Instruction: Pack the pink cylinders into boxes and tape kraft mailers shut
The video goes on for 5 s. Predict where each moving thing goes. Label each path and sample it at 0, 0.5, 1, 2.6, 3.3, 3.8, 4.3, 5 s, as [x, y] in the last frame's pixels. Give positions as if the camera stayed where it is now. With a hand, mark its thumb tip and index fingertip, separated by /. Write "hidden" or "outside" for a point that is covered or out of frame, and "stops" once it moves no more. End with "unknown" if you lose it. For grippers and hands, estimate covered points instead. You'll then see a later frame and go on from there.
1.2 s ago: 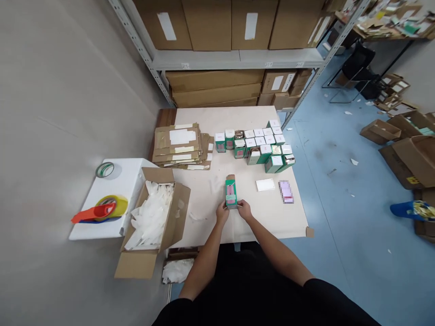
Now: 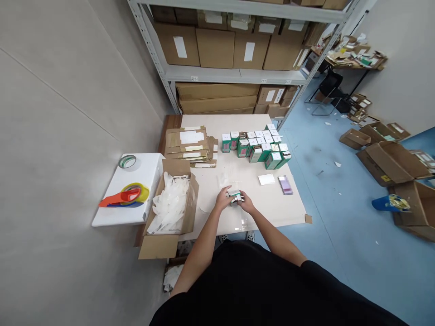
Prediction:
pink cylindrical bottle: hidden hidden [236, 196] [242, 180] [251, 183] [254, 179] [246, 175] [232, 175]
right hand: [238, 202]/[238, 191] [238, 200]/[239, 192] [241, 196]/[240, 194] [244, 174]/[246, 166] [259, 181]/[250, 158] [257, 192]/[255, 162] [248, 192]/[254, 160] [231, 191]/[242, 161]

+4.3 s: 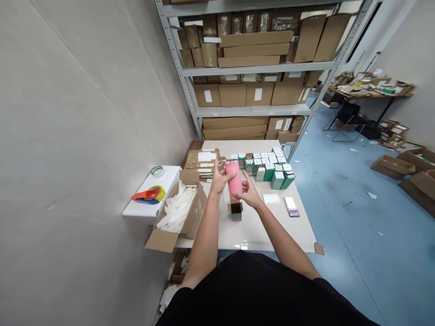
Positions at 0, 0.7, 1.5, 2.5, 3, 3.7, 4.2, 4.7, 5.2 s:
pink cylindrical bottle: [234, 180] [223, 179] [230, 185] [235, 203] [237, 210] [235, 208] hidden hidden hidden
left hand: [236, 172]/[215, 157] [223, 170]/[210, 155] [228, 179]/[223, 163] [233, 202]/[238, 195] [239, 216]/[238, 209] [231, 202]/[232, 203] [232, 210]/[234, 201] [233, 211]/[234, 204] [236, 213]/[236, 207]
right hand: [233, 193]/[243, 170] [219, 192]/[233, 169] [226, 198]/[239, 176] [240, 206]/[242, 211] [241, 208]/[241, 212] [238, 211]/[239, 206] [241, 212]/[243, 205] [238, 211]/[239, 203] [239, 211]/[238, 207]

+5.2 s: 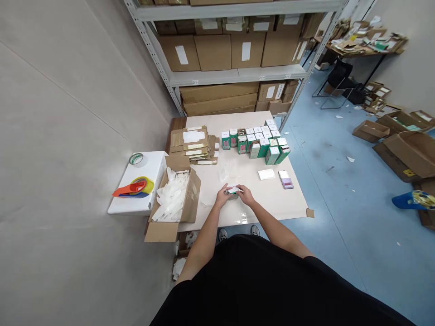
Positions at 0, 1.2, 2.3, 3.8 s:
green and white product box: [232, 192] [216, 183] stops
orange and blue tape dispenser with yellow roll: [135, 188] [135, 188] [137, 193] [274, 192]
left hand: [234, 194]/[233, 188] [216, 189]/[216, 177] [118, 227]/[109, 220] [234, 172]/[231, 168]
right hand: [237, 192]/[235, 188] [222, 188]/[216, 180] [139, 201]/[136, 196] [271, 197]/[271, 195]

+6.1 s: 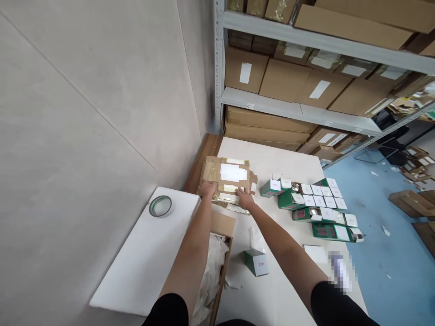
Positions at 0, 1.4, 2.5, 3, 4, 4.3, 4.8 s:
kraft cardboard mailer box: [228, 176] [276, 189] [312, 307] [310, 315] [296, 311] stops
left hand: [213, 184]/[208, 180] [246, 201]/[236, 187] [296, 310]/[275, 284] [289, 318]/[279, 292] [280, 303]/[278, 278] [285, 304]/[279, 275] [283, 307]/[281, 280]
right hand: [240, 203]/[235, 189] [314, 212]/[313, 199] [341, 316]/[342, 290] [343, 322]/[340, 294] outside/[318, 305] outside/[315, 306] outside/[312, 308]

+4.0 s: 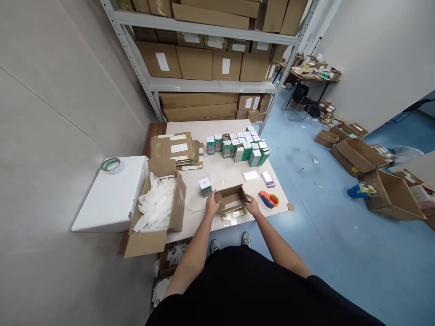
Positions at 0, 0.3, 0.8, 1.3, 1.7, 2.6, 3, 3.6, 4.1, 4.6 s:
orange and blue tape dispenser with yellow roll: [268, 199] [268, 199] [268, 199] [268, 199] [268, 199] [266, 197] [265, 201] [259, 186] [245, 194] [244, 194]
left hand: [220, 201]/[216, 189] [223, 200]/[218, 188] [222, 202]/[219, 190] [223, 207]/[221, 197] [225, 202]/[220, 196] [228, 194]/[218, 188] [227, 194]/[217, 189] [230, 194]/[220, 190] [231, 194]/[221, 191] [231, 197]/[222, 186]
right hand: [246, 203]/[244, 194] [247, 205]/[245, 196] [245, 210]/[244, 199] [245, 201]/[245, 200] [244, 200]/[249, 192] [269, 192]/[270, 186] [266, 204]/[268, 199] [263, 189]/[260, 188] [245, 198]/[245, 195] [246, 200]/[244, 196]

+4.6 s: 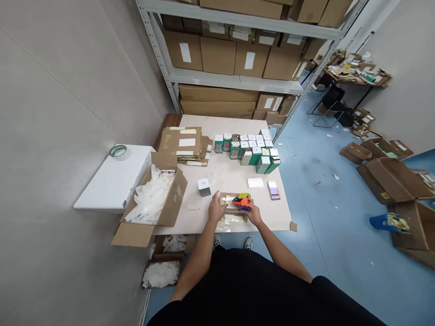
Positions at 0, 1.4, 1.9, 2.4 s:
left hand: [226, 204]/[219, 191] [213, 202]/[214, 203] unknown
right hand: [241, 211]/[241, 206] [242, 201]/[241, 198] [237, 198]/[241, 198] [235, 198]/[239, 198]

